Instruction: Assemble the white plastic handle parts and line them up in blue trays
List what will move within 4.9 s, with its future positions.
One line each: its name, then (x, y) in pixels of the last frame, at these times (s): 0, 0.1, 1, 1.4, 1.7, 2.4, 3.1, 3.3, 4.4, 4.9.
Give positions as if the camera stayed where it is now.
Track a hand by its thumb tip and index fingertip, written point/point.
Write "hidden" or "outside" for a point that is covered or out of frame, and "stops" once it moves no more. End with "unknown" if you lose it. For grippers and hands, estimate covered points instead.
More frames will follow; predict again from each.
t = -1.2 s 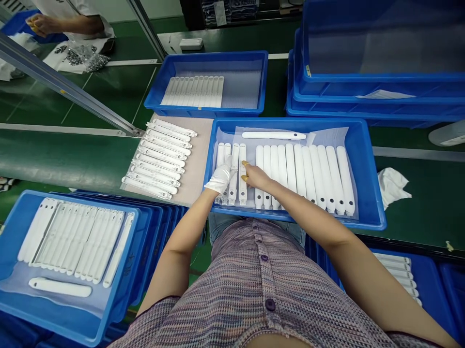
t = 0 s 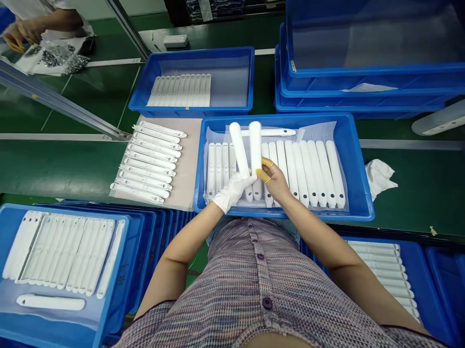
white plastic handle part: (240, 155) (232, 154) (236, 164) (237, 164) (237, 163) (240, 174) stops
white plastic handle part: (256, 155) (267, 151) (255, 163) (252, 165) (254, 159) (248, 175) stops
white plastic handle part: (266, 174) (266, 174) (266, 174) (266, 174) (266, 174) (266, 174) (267, 176) (267, 177) (252, 149) (249, 156)
white plastic handle part: (275, 174) (275, 174) (275, 174) (275, 174) (275, 174) (275, 174) (276, 176) (275, 176) (280, 150) (265, 158)
left hand: (258, 174)/(260, 170) (248, 165)/(249, 160) (236, 162)/(246, 160) (240, 166)/(245, 160) (242, 173)/(247, 179) (248, 171)/(240, 156) (241, 164)/(243, 154) (248, 172)/(245, 155) (256, 155)/(259, 155) (243, 153)/(256, 154)
right hand: (256, 167)/(254, 158) (262, 162)/(258, 155) (258, 161)/(250, 157) (249, 177)/(249, 161) (251, 179)/(249, 165) (248, 176)/(246, 163) (263, 137)/(261, 141) (262, 139)/(262, 142) (275, 153)/(269, 148) (264, 149)/(261, 149)

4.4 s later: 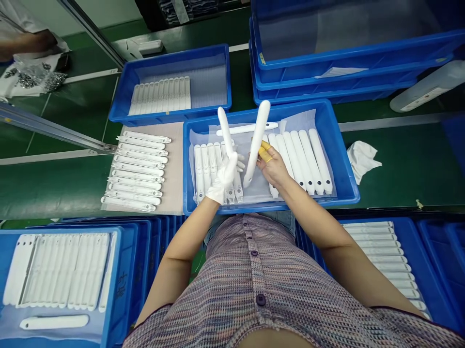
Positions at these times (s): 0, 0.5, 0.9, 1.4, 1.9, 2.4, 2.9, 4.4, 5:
white plastic handle part: (228, 145) (227, 152) (226, 154) (221, 153) (240, 170) stops
white plastic handle part: (256, 143) (244, 152) (242, 149) (237, 148) (255, 165) (250, 171) stops
white plastic handle part: (270, 168) (270, 168) (270, 168) (270, 168) (270, 168) (270, 168) (270, 169) (264, 147) (261, 148)
white plastic handle part: (277, 166) (277, 166) (277, 166) (277, 166) (277, 166) (277, 166) (281, 168) (285, 142) (280, 145)
left hand: (238, 151)/(243, 150) (227, 150)/(239, 150) (225, 154)/(232, 153) (229, 159)/(236, 162) (246, 161)/(241, 148) (248, 167)/(243, 152) (271, 162)/(265, 148) (257, 145)/(265, 146) (263, 151)/(266, 158)
right hand: (255, 146)/(250, 142) (246, 144)/(243, 144) (243, 149)/(241, 144) (237, 163)/(235, 152) (257, 165)/(253, 148) (257, 149)/(254, 146) (261, 129)/(260, 135) (279, 141)/(270, 142) (272, 159)/(267, 146)

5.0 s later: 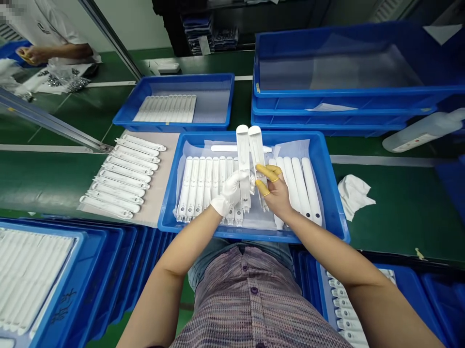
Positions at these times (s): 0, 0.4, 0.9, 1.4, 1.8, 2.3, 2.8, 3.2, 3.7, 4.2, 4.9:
white plastic handle part: (244, 168) (248, 192) stops
white plastic handle part: (259, 167) (263, 191) (256, 193) stops
white plastic handle part: (276, 193) (276, 193) (276, 193) (277, 192) (272, 183) (260, 169) (253, 172) (254, 173) (250, 168) (258, 191) (268, 190)
white plastic handle part: (284, 191) (284, 191) (284, 191) (288, 193) (287, 184) (275, 171) (275, 171) (272, 171) (269, 166) (276, 187) (275, 186)
left hand: (249, 171)/(252, 179) (254, 184)/(247, 169) (261, 199)/(256, 174) (259, 197)/(258, 176) (298, 197)/(297, 197) (260, 166)/(262, 167) (253, 166)/(264, 166) (253, 167)/(258, 169) (259, 176)/(259, 187) (265, 178)/(261, 163) unknown
right hand: (257, 181)/(253, 167) (265, 192)/(260, 176) (270, 162)/(267, 162) (275, 146)/(271, 156) (283, 155)/(275, 148) (274, 162)/(270, 159) (270, 163)/(273, 162) (270, 169)/(270, 159) (265, 181)/(262, 165) (275, 187)/(274, 167) (274, 144)/(277, 150)

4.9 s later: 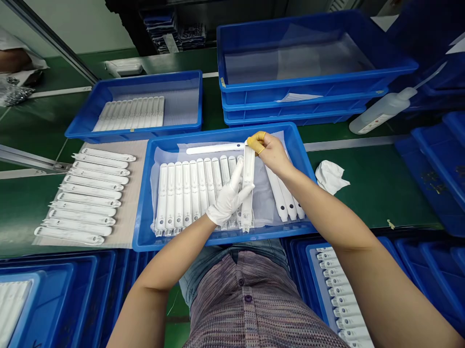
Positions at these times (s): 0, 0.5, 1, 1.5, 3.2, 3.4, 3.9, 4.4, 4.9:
white plastic handle part: (251, 183) (249, 182) (254, 190) stops
white plastic handle part: (277, 189) (277, 189) (277, 189) (275, 188) hidden (240, 167) (237, 169) (232, 161) (230, 167)
white plastic handle part: (286, 189) (286, 189) (286, 189) (286, 188) (255, 164) (257, 165) (257, 165) (252, 158) (258, 160)
right hand: (246, 138)/(251, 145) (250, 190)/(245, 171) (257, 182)/(255, 172) (261, 146)/(262, 152) (256, 159)/(250, 158) (255, 161)/(253, 159) (258, 161)/(254, 158) (251, 177)/(251, 161) (260, 177)/(255, 155)

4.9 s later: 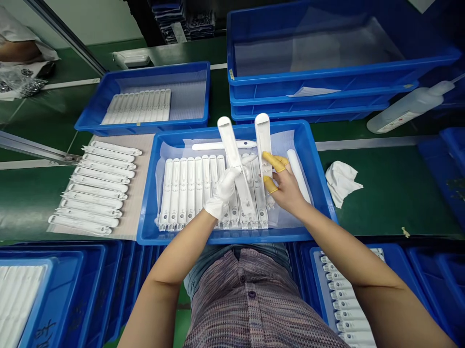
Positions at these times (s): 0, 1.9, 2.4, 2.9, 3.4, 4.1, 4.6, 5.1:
white plastic handle part: (235, 166) (268, 191) stops
white plastic handle part: (266, 160) (277, 190) stops
white plastic handle part: (300, 181) (295, 194) (230, 171) (221, 153) (228, 171) (225, 168) (227, 176) (249, 195)
white plastic handle part: (224, 146) (224, 146) (223, 146) (249, 144) (247, 168) (241, 164) (261, 156) (289, 193)
left hand: (243, 166)/(252, 157) (314, 197)/(313, 189) (223, 160)/(246, 161) (225, 155)/(226, 140) (225, 164)/(237, 160) (235, 174)/(240, 168) (231, 169)/(238, 160) (255, 191)/(246, 167)
right hand: (266, 177)/(262, 154) (275, 149)/(267, 142) (236, 147)/(228, 142) (252, 163)/(249, 143) (246, 167)/(249, 160) (241, 181)/(240, 165) (261, 175)/(256, 153) (285, 188)/(281, 174)

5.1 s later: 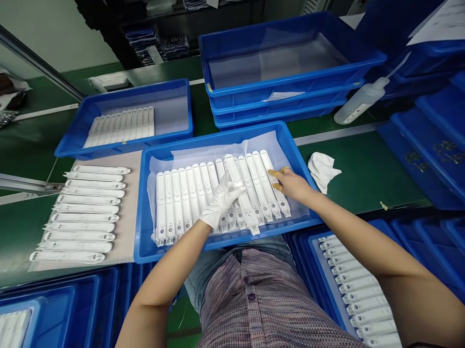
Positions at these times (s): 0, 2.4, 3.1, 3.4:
blue plastic tray with liner: (225, 189) outside outside outside
white plastic handle part: (178, 203) (360, 285) (354, 259) (353, 259)
white plastic handle part: (186, 201) (367, 298) (359, 269) (359, 268)
white plastic handle part: (193, 199) (375, 312) (364, 279) (364, 278)
white plastic handle part: (201, 197) (382, 326) (371, 290) (370, 289)
white plastic handle part: (209, 196) (391, 343) (377, 302) (376, 301)
white plastic handle part: (217, 194) outside (388, 316) (387, 317)
white plastic handle part: (225, 193) outside (401, 332) (400, 333)
white plastic handle part: hidden outside (407, 345) (406, 347)
white plastic handle part: (248, 189) outside outside outside
white plastic handle part: (258, 188) outside outside outside
white plastic handle part: (266, 185) outside outside outside
white plastic handle part: (275, 183) outside outside outside
white plastic handle part: (242, 194) outside outside outside
white plastic handle part: (278, 187) outside outside outside
left hand: (246, 189)/(235, 169) (327, 266)/(339, 255) (325, 244)/(334, 237) (327, 243)/(335, 237)
right hand: (274, 184)/(269, 171) outside outside outside

